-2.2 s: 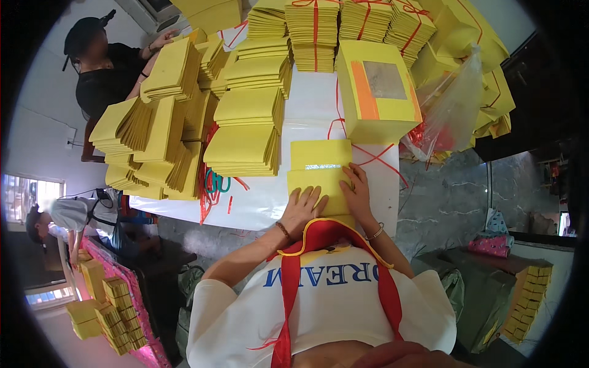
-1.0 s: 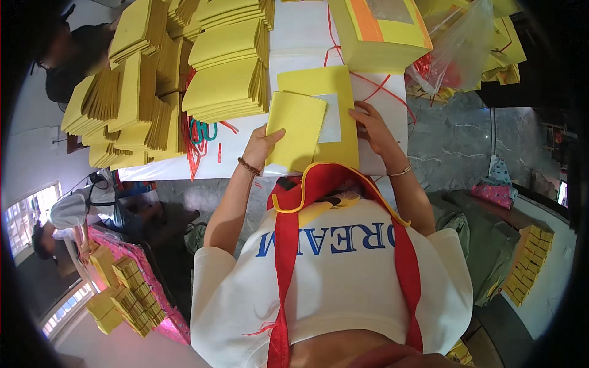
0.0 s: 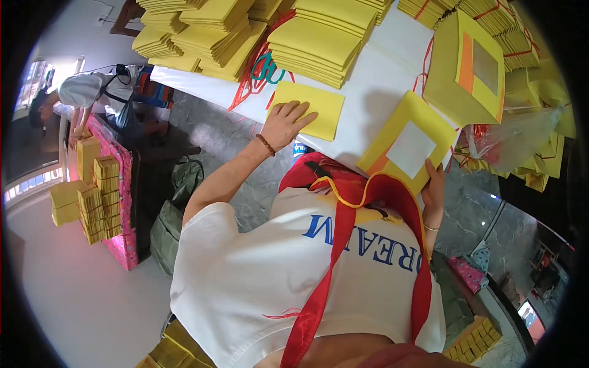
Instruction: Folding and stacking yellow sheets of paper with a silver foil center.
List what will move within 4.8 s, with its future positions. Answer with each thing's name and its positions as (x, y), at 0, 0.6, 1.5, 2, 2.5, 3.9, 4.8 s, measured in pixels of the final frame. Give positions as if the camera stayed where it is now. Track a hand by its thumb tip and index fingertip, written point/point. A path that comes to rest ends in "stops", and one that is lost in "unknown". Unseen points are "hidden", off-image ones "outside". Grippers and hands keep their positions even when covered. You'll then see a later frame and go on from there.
thin stack of yellow foil-centered sheets: (410, 149) (404, 146) (403, 142) (407, 143) (409, 143) (409, 143) (404, 136)
left hand: (299, 125)/(315, 113) (319, 129)/(322, 108) (381, 133)/(380, 109) (384, 134)/(382, 117) (415, 46)/(410, 56) (442, 50)/(440, 59) (374, 131)/(375, 118)
right hand: (429, 160)/(429, 152) (423, 157)/(425, 150) (419, 152)/(423, 143) (423, 151)/(427, 145) (478, 128)/(469, 119) (486, 130)/(479, 112) (430, 154)/(427, 143)

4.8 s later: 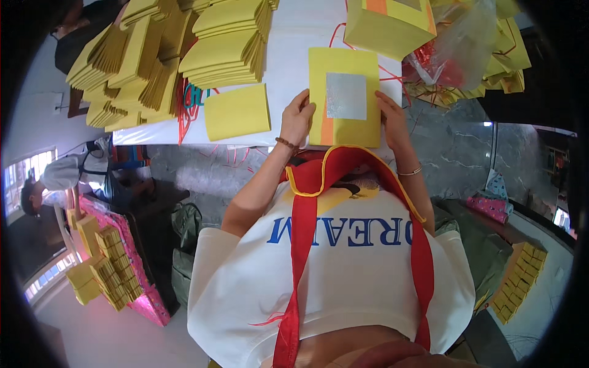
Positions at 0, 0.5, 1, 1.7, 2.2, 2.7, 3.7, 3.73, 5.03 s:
thin stack of yellow foil-centered sheets: (344, 97) (345, 92) (345, 92) (345, 92) (345, 92) (345, 92) (335, 85) stops
left hand: (313, 105)/(311, 93) (263, 140)/(260, 107) (242, 131)/(252, 109) (259, 136)/(260, 114) (247, 135)/(250, 113) (293, 121)/(290, 96) (297, 97)/(298, 83) (296, 98)/(295, 83) (308, 108)/(309, 106)
right hand: (379, 101)/(374, 93) (380, 101)/(377, 91) (381, 100)/(379, 90) (380, 101)/(378, 91) (380, 100)/(378, 91) (380, 107)/(382, 96) (365, 101)/(371, 86) (365, 102)/(370, 86) (362, 106)/(356, 100)

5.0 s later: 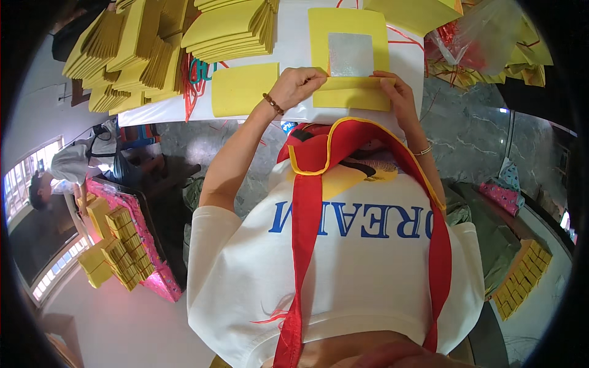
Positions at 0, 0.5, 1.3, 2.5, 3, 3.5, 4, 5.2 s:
left hand: (322, 81)/(323, 80) (306, 62)/(314, 61) (339, 93)/(348, 77) (338, 99)/(363, 84) (334, 103)/(347, 95) (334, 111)/(350, 91) (330, 89)/(329, 82) (331, 80)/(312, 45)
right hand: (381, 81)/(374, 75) (378, 82)/(373, 75) (374, 95)/(372, 81) (374, 93)/(374, 86) (406, 78)/(393, 72) (410, 83)/(399, 76) (405, 84)/(400, 75) (378, 75)/(376, 64)

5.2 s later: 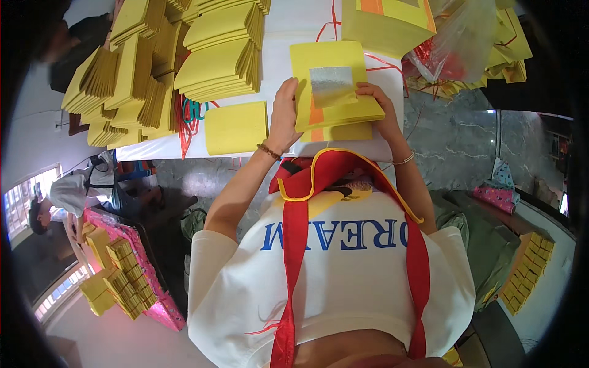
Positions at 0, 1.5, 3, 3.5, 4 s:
small batch of yellow foil-centered sheets: (333, 86) (351, 105) (352, 94) (361, 78) (331, 62)
left hand: (315, 113)/(295, 82) (331, 139)/(340, 126) (308, 93)/(305, 74) (307, 88)/(306, 77) (322, 99)/(322, 85)
right hand: (360, 104)/(357, 93) (398, 127)/(384, 113) (390, 121)/(393, 101) (389, 110)/(385, 103) (365, 102)/(354, 94)

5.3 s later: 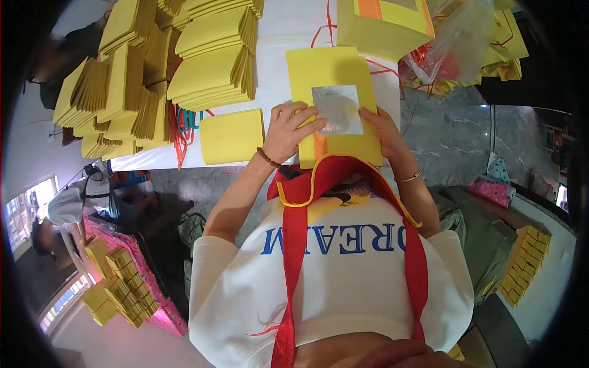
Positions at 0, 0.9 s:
left hand: (305, 130)/(322, 121) (306, 124)/(305, 121)
right hand: (363, 109)/(353, 105) (367, 122)/(365, 116)

